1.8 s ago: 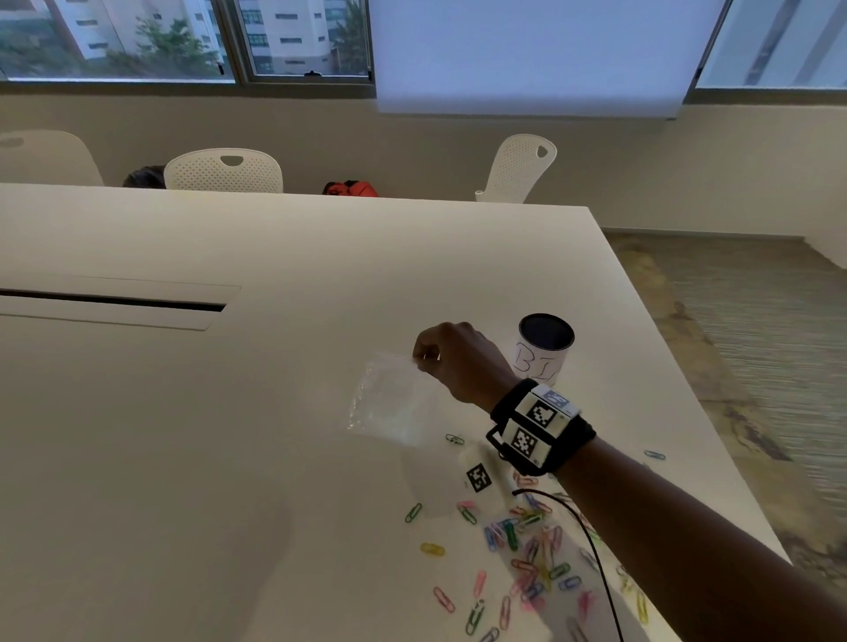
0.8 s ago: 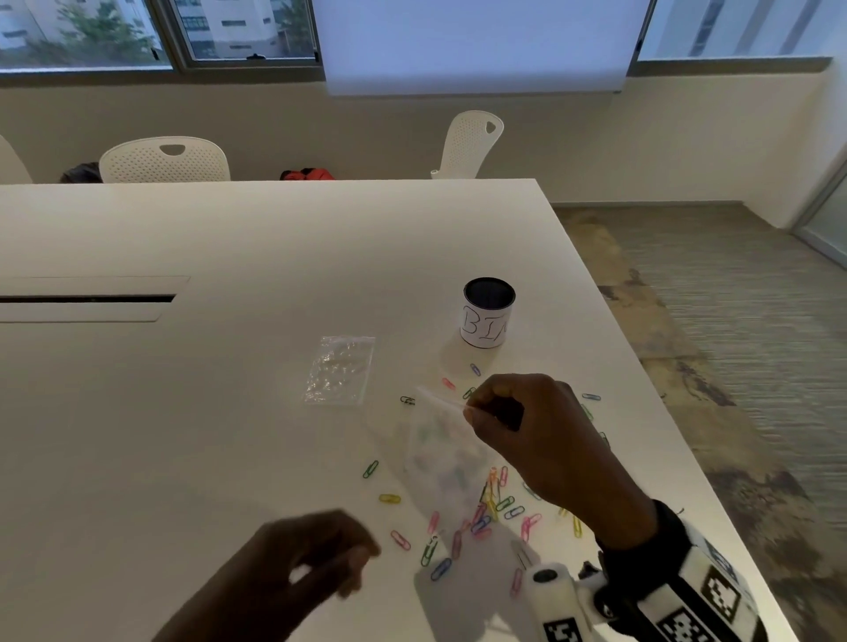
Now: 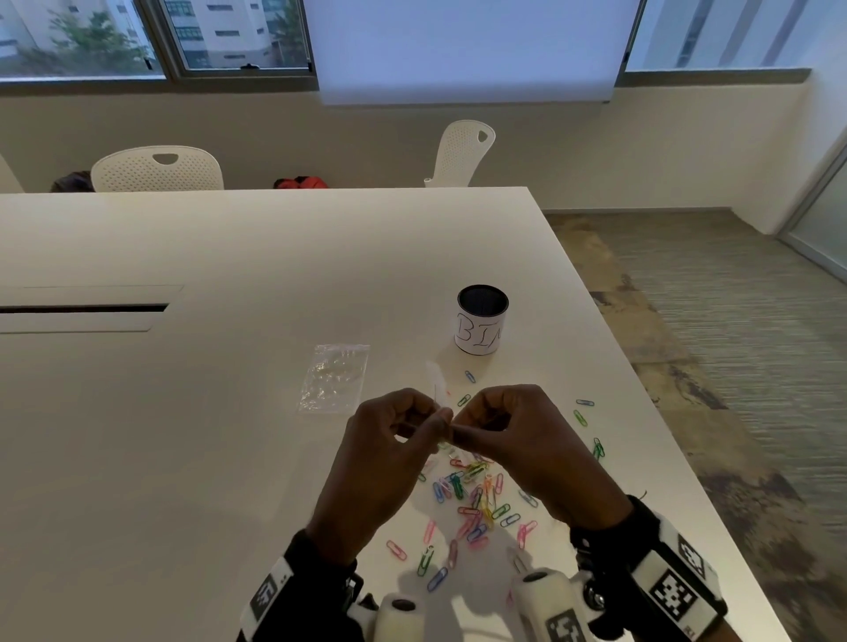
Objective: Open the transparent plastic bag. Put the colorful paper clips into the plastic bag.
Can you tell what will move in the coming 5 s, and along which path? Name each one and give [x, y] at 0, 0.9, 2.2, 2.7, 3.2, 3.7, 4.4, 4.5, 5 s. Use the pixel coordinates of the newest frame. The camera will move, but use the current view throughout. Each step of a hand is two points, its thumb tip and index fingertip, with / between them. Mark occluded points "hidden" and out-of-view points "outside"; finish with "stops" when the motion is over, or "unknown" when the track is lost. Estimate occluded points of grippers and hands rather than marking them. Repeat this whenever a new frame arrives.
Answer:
transparent plastic zip bag: [434, 404] [422, 391] [428, 388] [430, 384] [424, 401] [421, 415] [389, 421] [389, 421] [401, 425]
colorful paper clips: [476, 500] [476, 500] [476, 500] [476, 500] [476, 500] [476, 500] [476, 500] [476, 500] [454, 412]
left hand: [445, 411]/[447, 425] [449, 409]/[450, 415] [433, 407]/[422, 403] [425, 415]/[420, 409] [452, 451]/[406, 372] [441, 465]/[422, 382] [410, 462]/[388, 392] [410, 463]/[388, 391] [420, 463]/[399, 393]
right hand: [444, 428]/[456, 435] [446, 414]/[452, 419] [438, 418]/[457, 394] [445, 409]/[458, 401] [450, 387]/[452, 393] [434, 402]/[440, 404] [490, 383]/[469, 369] [492, 384]/[470, 375] [455, 447]/[453, 399]

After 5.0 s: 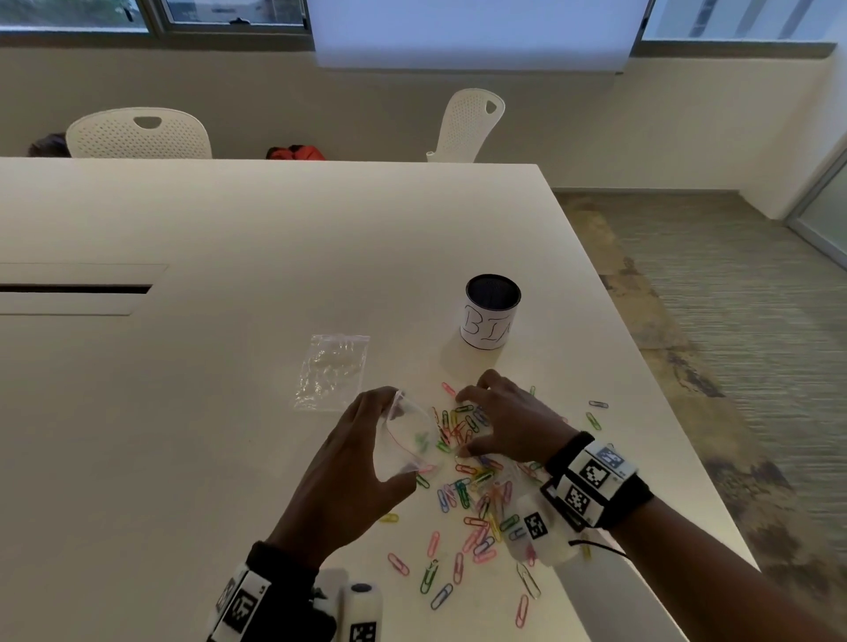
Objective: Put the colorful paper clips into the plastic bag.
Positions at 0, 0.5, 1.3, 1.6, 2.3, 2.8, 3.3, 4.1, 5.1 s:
transparent plastic zip bag: [405, 434] [396, 430] [413, 431] [405, 432] [370, 418] [365, 419] [375, 429] [377, 434] [330, 430]
colorful paper clips: [468, 430] [466, 435] [451, 399] [419, 413] [468, 475] [442, 431] [450, 427] [386, 419] [430, 452]
left hand: [426, 477]/[403, 399] [413, 469]/[394, 400] [429, 468]/[410, 401] [427, 464]/[408, 401] [382, 452]/[370, 395] [376, 454]/[364, 396] [383, 463]/[373, 408] [394, 463]/[381, 409] [342, 459]/[329, 406]
right hand: [461, 452]/[458, 399] [469, 430]/[469, 431] [455, 400]/[458, 382] [419, 406]/[417, 387] [447, 450]/[439, 381] [441, 442]/[427, 433] [455, 436]/[451, 431] [390, 416]/[383, 399] [437, 437]/[419, 446]

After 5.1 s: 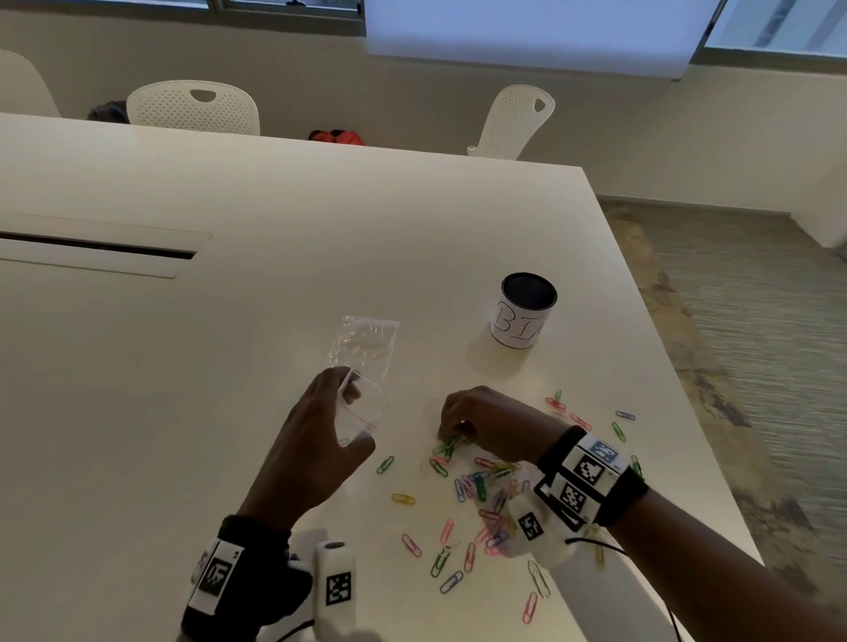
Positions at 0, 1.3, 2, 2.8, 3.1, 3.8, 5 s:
transparent plastic zip bag: [359, 408] [400, 416] [408, 414] [413, 414] [411, 415] [381, 414] [396, 418]
colorful paper clips: [451, 442] [468, 457] [480, 436] [420, 394] [502, 484] [502, 484] [494, 500]
left hand: [367, 437]/[360, 384] [406, 449]/[403, 391] [418, 444]/[414, 387] [424, 443]/[422, 388] [421, 446]/[417, 392] [396, 443]/[390, 387] [405, 448]/[403, 394]
right hand: [460, 429]/[441, 435] [460, 477]/[448, 443] [484, 439]/[485, 434] [431, 399]/[427, 387] [443, 385]/[435, 376] [405, 542]/[391, 490] [474, 519]/[470, 510]

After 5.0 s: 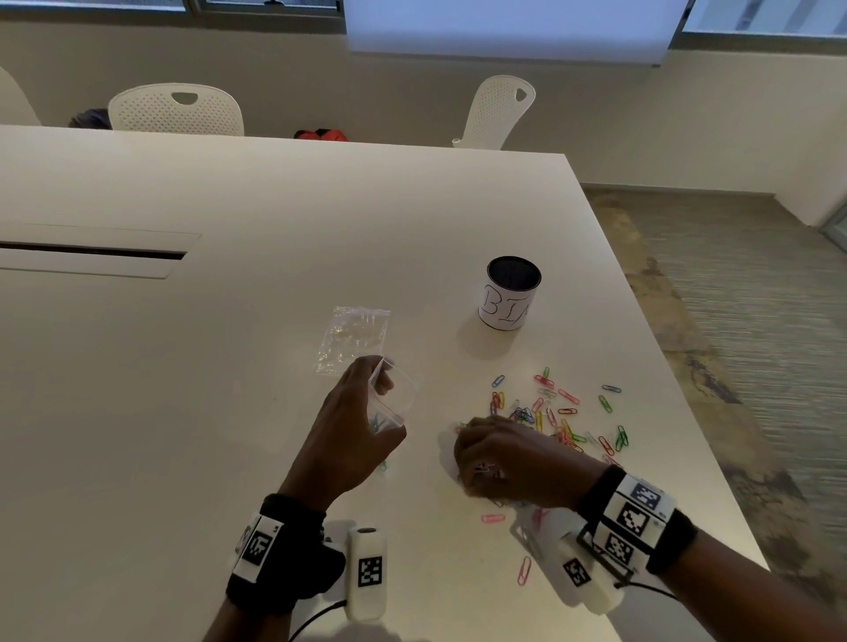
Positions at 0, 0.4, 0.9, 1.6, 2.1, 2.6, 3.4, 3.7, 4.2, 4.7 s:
transparent plastic zip bag: [389, 397] [398, 397] [404, 399] [425, 405] [412, 407] [419, 402] stops
colorful paper clips: [484, 467] [479, 457] [472, 454] [473, 370] [418, 384] [515, 449] [515, 449] [525, 428] [522, 429] [518, 407]
left hand: [399, 426]/[394, 373] [406, 430]/[401, 372] [414, 431]/[407, 373] [430, 435]/[427, 378] [425, 434]/[421, 386] [423, 433]/[420, 381] stops
right hand: [468, 489]/[464, 482] [476, 477]/[452, 438] [471, 451]/[461, 446] [478, 372]/[477, 356] [432, 388]/[421, 373] [526, 355]/[518, 348] [504, 413]/[500, 413] [520, 450]/[498, 402] [516, 432]/[511, 436] [518, 412]/[515, 403]

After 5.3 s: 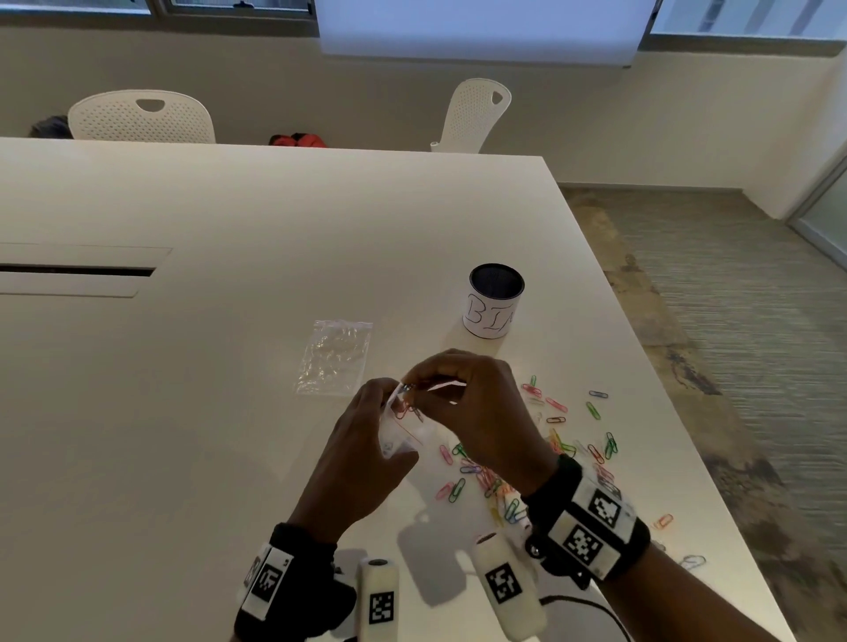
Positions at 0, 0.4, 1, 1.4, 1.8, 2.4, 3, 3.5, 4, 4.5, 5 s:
colorful paper clips: [406, 397] [404, 402] [494, 480] [462, 463] [481, 465] [489, 476] [488, 462] [477, 412] [415, 418] [527, 479] [543, 454]
right hand: [413, 399]/[408, 383] [411, 401]/[400, 385] [457, 427]/[452, 401] [442, 490]/[437, 458] [461, 479]/[454, 466] [490, 487]/[463, 459] [487, 457]/[480, 454] [487, 409]/[484, 396] [419, 405]/[412, 394] [585, 379]/[575, 372] [565, 406]/[547, 408]

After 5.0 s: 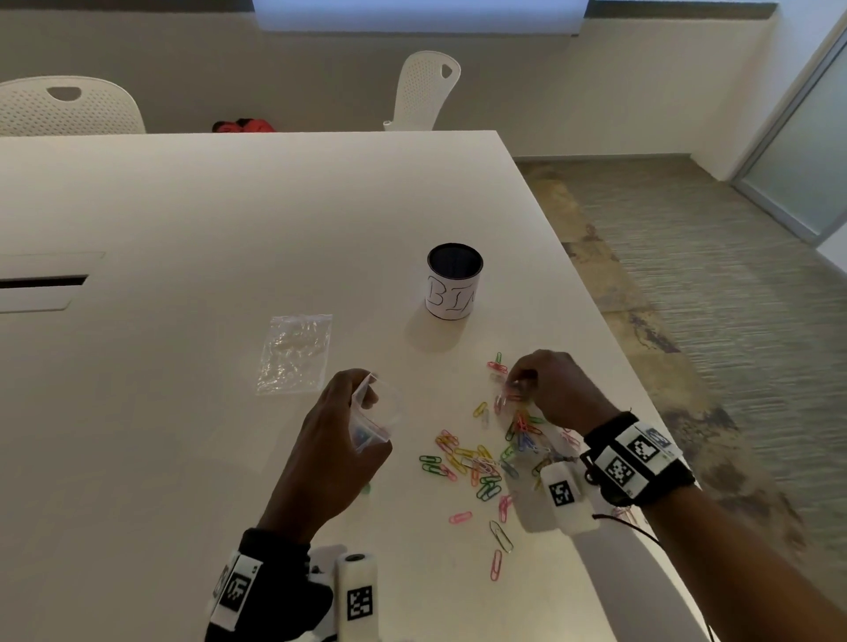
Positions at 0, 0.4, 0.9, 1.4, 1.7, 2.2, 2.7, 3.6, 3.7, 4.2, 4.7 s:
colorful paper clips: [510, 430] [505, 410] [496, 407] [469, 428] [480, 421] [480, 395] [373, 392] [472, 462] [472, 462] [448, 458] [465, 461]
left hand: [385, 440]/[376, 385] [383, 441]/[374, 385] [381, 440]/[372, 386] [379, 441]/[373, 387] [379, 443]/[372, 388] [380, 446]/[374, 394] [388, 443]/[374, 388] [375, 446]/[365, 391] stops
right hand: [531, 380]/[514, 384] [509, 369]/[489, 367] [497, 423]/[485, 396] [469, 422]/[466, 421] [492, 412]/[484, 419] [482, 400]/[481, 376] [372, 400]/[374, 368] [485, 407]/[473, 395] [472, 421]/[456, 413] [434, 470]/[430, 459] [469, 477]/[443, 450]

